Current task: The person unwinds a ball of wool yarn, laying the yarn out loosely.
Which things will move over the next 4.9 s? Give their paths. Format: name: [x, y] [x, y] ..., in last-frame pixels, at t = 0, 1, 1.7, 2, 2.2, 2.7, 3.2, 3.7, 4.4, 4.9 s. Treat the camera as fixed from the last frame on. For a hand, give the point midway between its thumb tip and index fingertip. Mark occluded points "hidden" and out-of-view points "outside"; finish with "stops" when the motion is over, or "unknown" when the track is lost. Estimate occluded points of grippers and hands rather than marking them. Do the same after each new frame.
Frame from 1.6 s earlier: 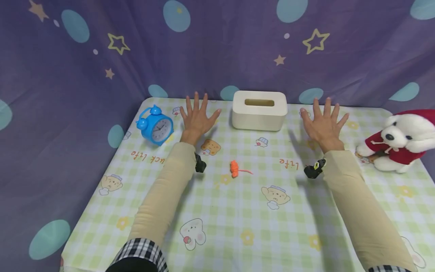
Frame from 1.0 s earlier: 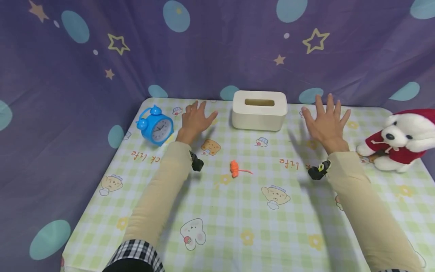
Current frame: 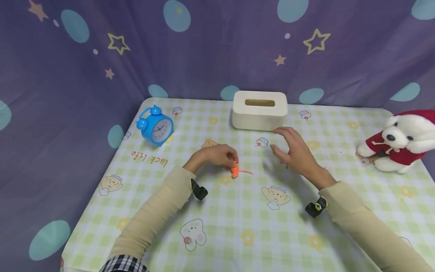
small orange yarn ball: [235, 170] [238, 160] [234, 146] [232, 145] [231, 145] [228, 142] [226, 141] [225, 139] [222, 138] [219, 137]
left hand: [231, 165] [230, 156] [227, 143] [225, 143] [224, 143] [220, 139] [218, 139] [217, 138] [214, 136] [211, 135]
right hand: [267, 139] [243, 164] [240, 168] [246, 162] [255, 155] [265, 150] [276, 145] [285, 141] [311, 136] [332, 136]

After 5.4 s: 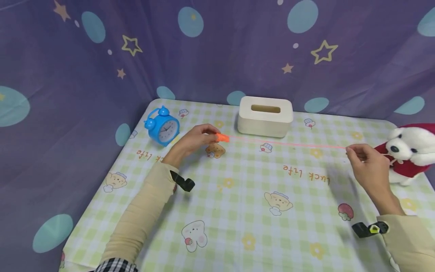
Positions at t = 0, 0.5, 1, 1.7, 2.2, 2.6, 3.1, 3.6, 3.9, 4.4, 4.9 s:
left hand: [215, 136] [211, 133] [210, 133] [211, 134] [211, 133] [213, 131] [217, 133] [221, 134] [224, 136] [223, 133] [222, 131]
right hand: [344, 149] [348, 156] [354, 164] [366, 162] [361, 168] [337, 176] [321, 164] [263, 149] [238, 145] [228, 146] [247, 139]

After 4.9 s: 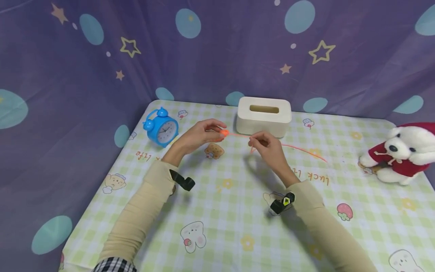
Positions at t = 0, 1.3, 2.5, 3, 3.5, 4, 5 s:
small orange yarn ball: [224, 133] [219, 133] [215, 132] [218, 132] [221, 133] [225, 133] [225, 133]
left hand: [220, 132] [212, 131] [208, 130] [211, 130] [215, 132] stops
right hand: [245, 139] [297, 133] [339, 149] [333, 154] [306, 143] [257, 138] [243, 136]

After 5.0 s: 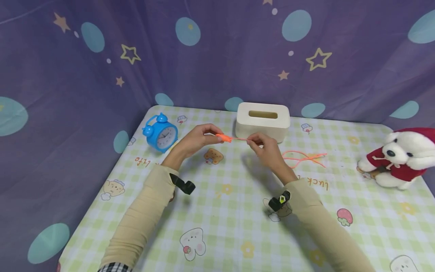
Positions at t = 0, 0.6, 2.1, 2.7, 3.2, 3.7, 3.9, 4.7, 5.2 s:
right hand: [242, 141] [258, 139] [293, 140] [310, 144] [326, 148] [335, 151] [329, 155] [289, 148] [245, 152]

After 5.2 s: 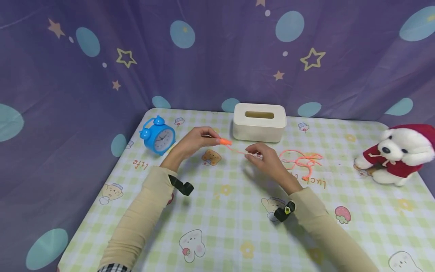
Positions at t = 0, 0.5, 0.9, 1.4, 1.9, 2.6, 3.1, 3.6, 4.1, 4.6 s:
right hand: [242, 153] [236, 157] [251, 151] [273, 143] [287, 142] [319, 139] [336, 142] [334, 146] [317, 152] [291, 146]

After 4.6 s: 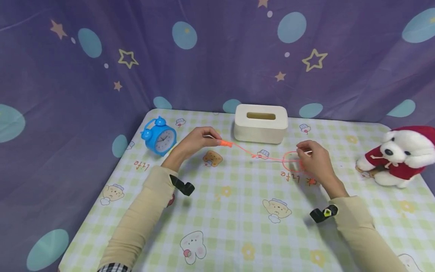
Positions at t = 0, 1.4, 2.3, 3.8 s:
right hand: [293, 147] [245, 151] [289, 143] [332, 143]

